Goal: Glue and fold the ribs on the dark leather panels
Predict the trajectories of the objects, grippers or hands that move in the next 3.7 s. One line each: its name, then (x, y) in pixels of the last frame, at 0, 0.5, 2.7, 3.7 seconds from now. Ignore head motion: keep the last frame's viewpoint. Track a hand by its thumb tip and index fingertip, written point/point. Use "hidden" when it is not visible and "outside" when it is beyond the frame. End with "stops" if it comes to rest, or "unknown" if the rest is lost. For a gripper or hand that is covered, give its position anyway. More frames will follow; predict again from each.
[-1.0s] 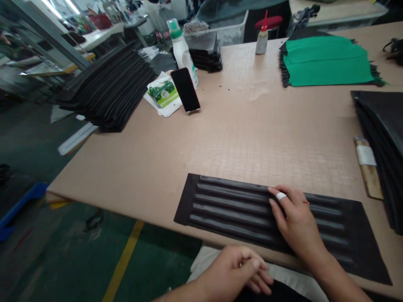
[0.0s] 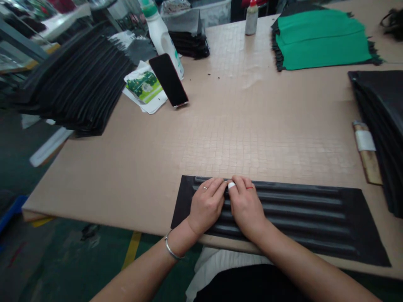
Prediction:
dark ribbed leather panel: (271, 214) (254, 211) (255, 203) (259, 204)
wooden creasing tool with white tape: (366, 151) (366, 151) (247, 164) (344, 184)
left hand: (219, 192)/(225, 183) (197, 189)/(202, 179) (191, 183)/(194, 168) (192, 183)/(194, 167)
right hand: (233, 191)/(229, 186) (296, 193)/(295, 188) (217, 167)/(219, 169) (351, 190)/(302, 174)

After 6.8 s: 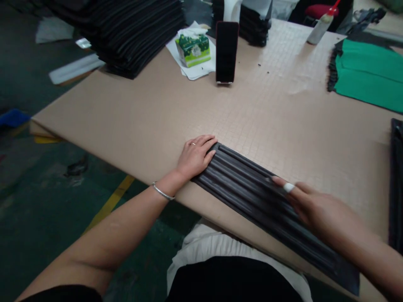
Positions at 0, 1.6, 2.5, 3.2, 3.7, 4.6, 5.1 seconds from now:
dark ribbed leather panel: (264, 201) (267, 198) (263, 198) (270, 200) (266, 198) (273, 202) (266, 206)
wooden creasing tool with white tape: (302, 200) (286, 197) (343, 229) (280, 211) (277, 202) (307, 217) (250, 172)
left hand: (215, 151)/(218, 141) (210, 153)/(217, 142) (213, 156)/(217, 140) (213, 155)/(217, 141) (212, 155)/(217, 142) (206, 161)/(214, 149) (208, 163)/(214, 149)
right hand: (290, 199)/(275, 180) (274, 194)/(260, 178) (332, 218)/(302, 207) (270, 207)/(250, 186) (258, 196)/(236, 180) (280, 206)/(262, 189) (227, 172)/(218, 171)

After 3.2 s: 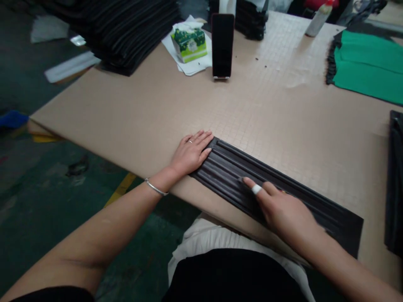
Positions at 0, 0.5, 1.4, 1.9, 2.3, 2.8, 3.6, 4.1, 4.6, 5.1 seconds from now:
dark ribbed leather panel: (268, 193) (263, 191) (270, 196) (263, 199) (261, 187) (269, 194) (269, 195) (266, 190) (271, 191) (270, 202)
wooden creasing tool with white tape: (277, 204) (274, 194) (303, 208) (247, 166) (345, 228) (378, 263) (277, 217) (384, 277) (283, 211) (244, 175)
left hand: (211, 150)/(214, 137) (210, 150)/(214, 137) (204, 156)/(211, 144) (206, 158)/(212, 144) (207, 159)/(213, 143) (207, 159)/(212, 143) stops
right hand: (267, 200)/(248, 180) (255, 189)/(233, 174) (277, 199)/(259, 182) (224, 166)/(215, 166) (324, 220)/(282, 203) (373, 266)/(333, 231) (261, 212)/(237, 190) (394, 288)/(338, 245) (267, 207)/(249, 190) (222, 177)/(208, 174)

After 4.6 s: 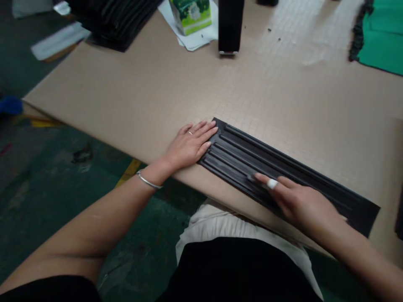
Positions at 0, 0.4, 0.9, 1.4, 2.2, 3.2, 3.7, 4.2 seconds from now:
dark ribbed leather panel: (280, 178) (279, 188) (277, 180) (263, 174) (247, 176) (276, 150) (242, 142) (264, 162)
wooden creasing tool with white tape: (293, 197) (252, 160) (348, 234) (340, 215) (332, 192) (362, 182) (368, 181) (350, 198)
left hand: (210, 143)/(218, 129) (210, 144)/(218, 129) (209, 143)/(216, 128) (210, 141)/(217, 126) (246, 164)/(253, 150) (282, 133)/(265, 134) (236, 154)/(234, 153) (274, 176)/(278, 165)
right hand: (276, 193)/(257, 176) (230, 163)/(214, 159) (339, 227)/(304, 206) unknown

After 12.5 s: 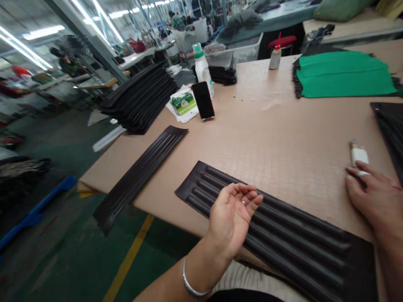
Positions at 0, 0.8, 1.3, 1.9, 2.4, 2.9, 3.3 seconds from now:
dark ribbed leather panel: (271, 231) (271, 231) (264, 220) (270, 220) (258, 212) (265, 218) (266, 214)
left hand: (233, 184)/(241, 187) (211, 190)/(215, 198) (209, 198)/(208, 180) (233, 190)/(242, 183) (221, 184)/(228, 179) (203, 182)/(209, 175) (202, 183)/(209, 175)
right hand: (347, 176)/(347, 170) (362, 178)/(388, 165) (274, 248)/(272, 216) (241, 192)/(238, 183) (267, 194)/(265, 190) (313, 209)/(311, 201) (211, 182)/(210, 179)

